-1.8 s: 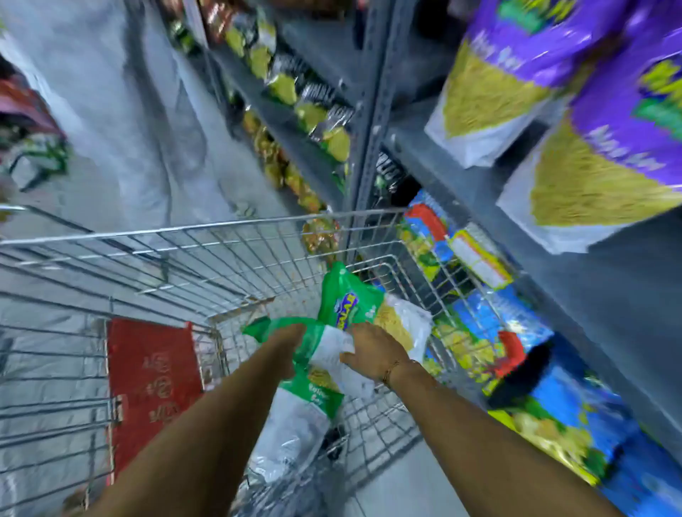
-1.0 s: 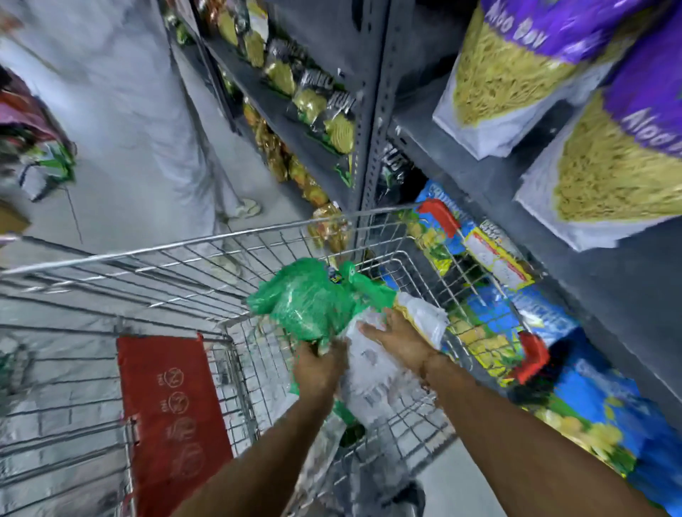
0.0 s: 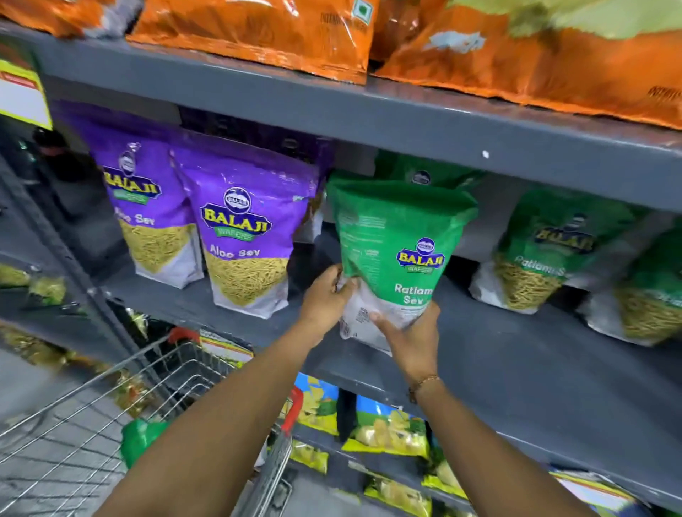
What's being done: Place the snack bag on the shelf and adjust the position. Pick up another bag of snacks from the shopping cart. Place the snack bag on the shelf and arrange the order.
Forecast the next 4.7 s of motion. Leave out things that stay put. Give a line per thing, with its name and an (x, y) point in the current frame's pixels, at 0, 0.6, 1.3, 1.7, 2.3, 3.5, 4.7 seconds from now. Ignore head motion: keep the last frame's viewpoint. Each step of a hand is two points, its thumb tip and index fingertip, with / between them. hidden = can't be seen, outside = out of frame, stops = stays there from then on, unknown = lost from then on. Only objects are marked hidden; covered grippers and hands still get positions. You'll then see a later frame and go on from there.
green Balaji Ratlami Sev bag: (394, 261) (399, 270) (389, 251) (399, 251) hidden (396, 247) (396, 247)
green Balaji Ratlami Sev bag: (146, 439) (146, 439) (146, 439) (146, 439) (167, 448) (425, 389) (566, 314)
left hand: (353, 283)/(353, 273) (383, 273)/(371, 273) (370, 271)/(359, 263) (351, 274)/(350, 269) (167, 462)/(182, 476) (418, 378)/(413, 375) (529, 273)/(505, 261)
right hand: (370, 315)/(405, 299) (362, 338)/(385, 320) (372, 335)/(402, 306) (393, 325)/(430, 315) (182, 457)/(184, 410) (430, 429)/(452, 379) (531, 353)/(565, 335)

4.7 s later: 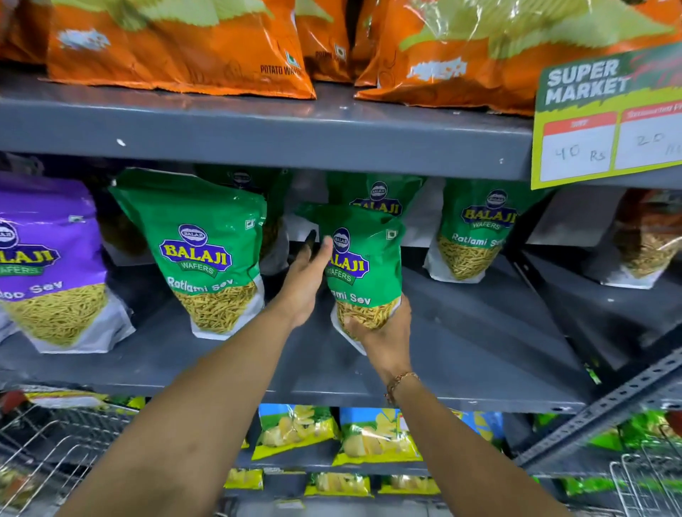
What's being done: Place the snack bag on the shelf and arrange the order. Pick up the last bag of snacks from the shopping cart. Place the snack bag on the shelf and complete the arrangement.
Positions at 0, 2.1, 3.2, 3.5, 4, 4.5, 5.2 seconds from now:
green Balaji Ratlami Sev bag: hidden outside (483, 287) (497, 286) (495, 275) (508, 274) (508, 274)
left hand: (332, 243)/(325, 237) outside (447, 261)/(454, 272) (445, 278)/(455, 309) (503, 285)/(476, 294) (402, 294)/(407, 318) (148, 235)/(154, 232)
right hand: (347, 313)/(377, 290) outside/(1, 483) (507, 318)/(525, 324) (555, 310)/(537, 308) (515, 294)/(507, 290) (446, 328)/(432, 333) (261, 221)/(250, 217)

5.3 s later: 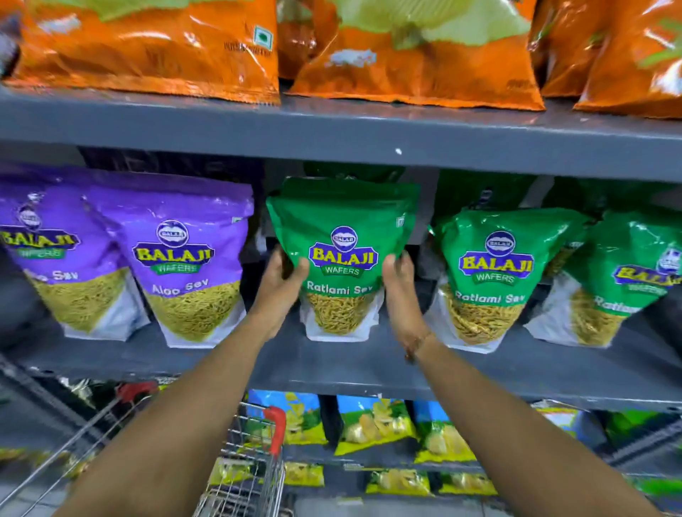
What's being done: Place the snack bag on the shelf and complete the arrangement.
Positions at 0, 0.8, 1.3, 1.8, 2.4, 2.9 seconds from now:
green Balaji Ratlami Sev bag: (613, 279) (613, 279) (613, 279) (613, 279) (597, 273) (596, 271)
left hand: (308, 261)/(307, 248) (443, 236)/(442, 233) (433, 217)/(424, 219) (481, 289)/(466, 275) (594, 245)/(568, 243) (597, 240)/(575, 239)
right hand: (380, 257)/(377, 245) (558, 248)/(543, 241) (543, 240)/(534, 244) (530, 278)/(502, 274) outside outside/(671, 238)

